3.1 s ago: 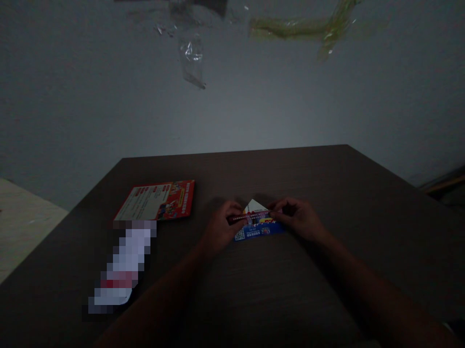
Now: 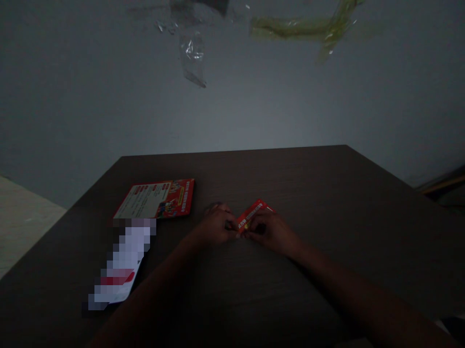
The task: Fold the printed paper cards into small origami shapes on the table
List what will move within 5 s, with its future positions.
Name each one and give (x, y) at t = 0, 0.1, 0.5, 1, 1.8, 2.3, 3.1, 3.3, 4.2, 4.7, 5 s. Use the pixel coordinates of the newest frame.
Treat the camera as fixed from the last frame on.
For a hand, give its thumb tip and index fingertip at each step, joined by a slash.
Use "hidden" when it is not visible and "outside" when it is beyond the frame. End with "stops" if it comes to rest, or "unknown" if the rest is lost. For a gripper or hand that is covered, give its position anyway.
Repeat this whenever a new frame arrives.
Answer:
red and blue folded paper card: (254, 215) (253, 215) (253, 214) (253, 214) (254, 221) (254, 220) (254, 224) (254, 225) (246, 217) stops
left hand: (238, 236)/(238, 231) (239, 237)/(238, 231) (234, 235)/(238, 231) (240, 235)/(238, 232) (244, 238)/(241, 216) (240, 231)/(238, 210) (258, 241)/(258, 231) (258, 241)/(257, 235) (257, 237)/(258, 236) (256, 233)/(258, 232) (256, 232)/(258, 232)
right hand: (248, 235)/(252, 235) (246, 235)/(251, 234) (241, 235)/(249, 233) (250, 236)/(252, 231) (271, 209)/(265, 197) (268, 207)/(270, 196) (262, 222)/(261, 206) (261, 224)/(261, 206) (263, 225)/(259, 223) (266, 230)/(259, 228) (262, 233)/(256, 226)

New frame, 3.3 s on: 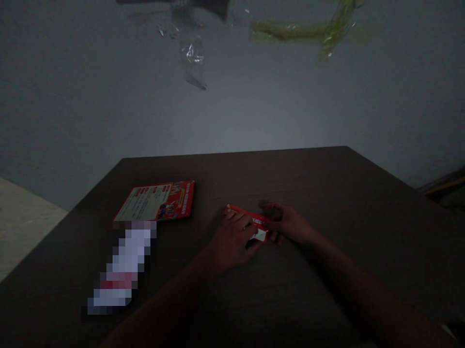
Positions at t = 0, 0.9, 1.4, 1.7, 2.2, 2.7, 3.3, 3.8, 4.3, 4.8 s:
red and blue folded paper card: (255, 226) (247, 218) (247, 218) (246, 217) (246, 217) (245, 216) (248, 221) (250, 221) (252, 222) (260, 232)
left hand: (259, 242)/(258, 236) (259, 239)/(259, 237) (257, 234)/(260, 234) (257, 234)/(259, 234) (255, 233)/(258, 233) (247, 239)/(254, 233) (245, 240)/(255, 232) (246, 240)/(260, 231) (257, 243)/(262, 243) (242, 236)/(247, 240)
right hand: (263, 226)/(262, 208) (265, 227)/(261, 224) (268, 232)/(260, 230) (263, 234)/(257, 227) (262, 235)/(256, 226) (257, 234)/(255, 223) (266, 233)/(258, 223) (270, 220)/(266, 213) (270, 216)/(266, 212) (277, 219)/(265, 210)

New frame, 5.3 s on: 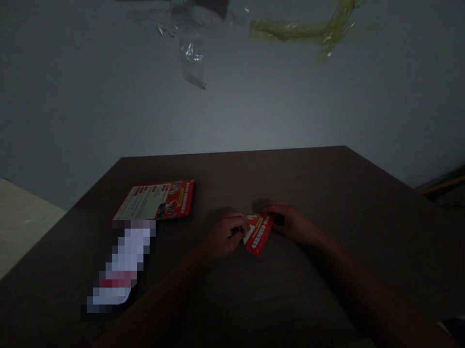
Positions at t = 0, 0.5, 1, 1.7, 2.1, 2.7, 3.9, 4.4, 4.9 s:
left hand: (241, 233)/(245, 238) (240, 229)/(244, 235) (240, 230)/(242, 235) (240, 231)/(250, 224) (243, 233)/(255, 223) (245, 231)/(251, 230) (258, 250)/(251, 242) (251, 248)/(251, 244) (243, 252)/(246, 246)
right hand: (269, 224)/(261, 216) (270, 225)/(261, 222) (271, 229)/(264, 229) (272, 236)/(267, 234) (271, 238)/(260, 231) (271, 240)/(261, 235) (267, 242)/(260, 242) (268, 242)/(262, 243) (269, 243)/(264, 243)

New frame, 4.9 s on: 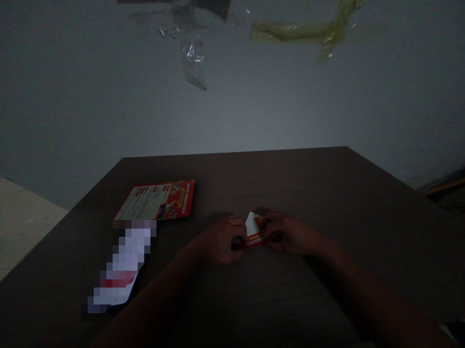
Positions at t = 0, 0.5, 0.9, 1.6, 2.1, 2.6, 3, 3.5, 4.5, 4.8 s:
red and blue folded paper card: (254, 230) (253, 230) (253, 230) (254, 228) (254, 224) (254, 223) stops
left hand: (243, 253)/(247, 247) (244, 251)/(247, 247) (244, 250)/(247, 247) (247, 247)/(248, 242) (247, 240)/(253, 237) (246, 240)/(248, 236) (246, 239)/(248, 235) (245, 246)/(248, 242) (246, 247)/(250, 244) (241, 243)/(250, 239)
right hand: (269, 244)/(264, 245) (269, 245)/(264, 244) (270, 245)/(264, 244) (268, 244)/(262, 245) (268, 237)/(264, 235) (268, 234)/(265, 233) (267, 234)/(265, 232) (273, 233)/(268, 235) (253, 249)/(251, 247) (254, 242)/(254, 245)

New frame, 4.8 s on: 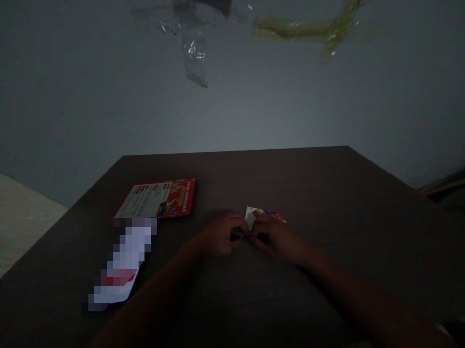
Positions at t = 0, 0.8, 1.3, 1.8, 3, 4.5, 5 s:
right hand: (254, 241)/(254, 244) (252, 238)/(254, 241) (252, 237)/(254, 240) (252, 237)/(254, 239) (250, 239)/(253, 237) stops

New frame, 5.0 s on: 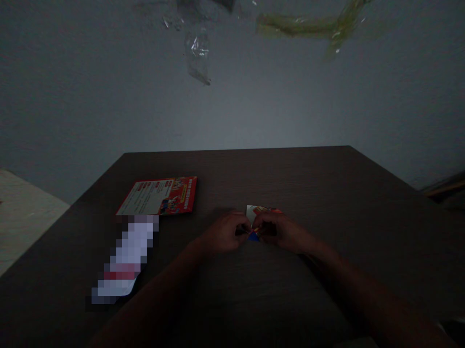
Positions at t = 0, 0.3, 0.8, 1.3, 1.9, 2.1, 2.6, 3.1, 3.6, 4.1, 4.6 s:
right hand: (264, 239)/(255, 231) (265, 243)/(257, 238) (262, 239)/(257, 243) (256, 233)/(254, 232) (256, 232)/(255, 233) (255, 232)/(255, 234) (257, 237)/(258, 235) (257, 235)/(257, 236) (254, 235)/(255, 234) stops

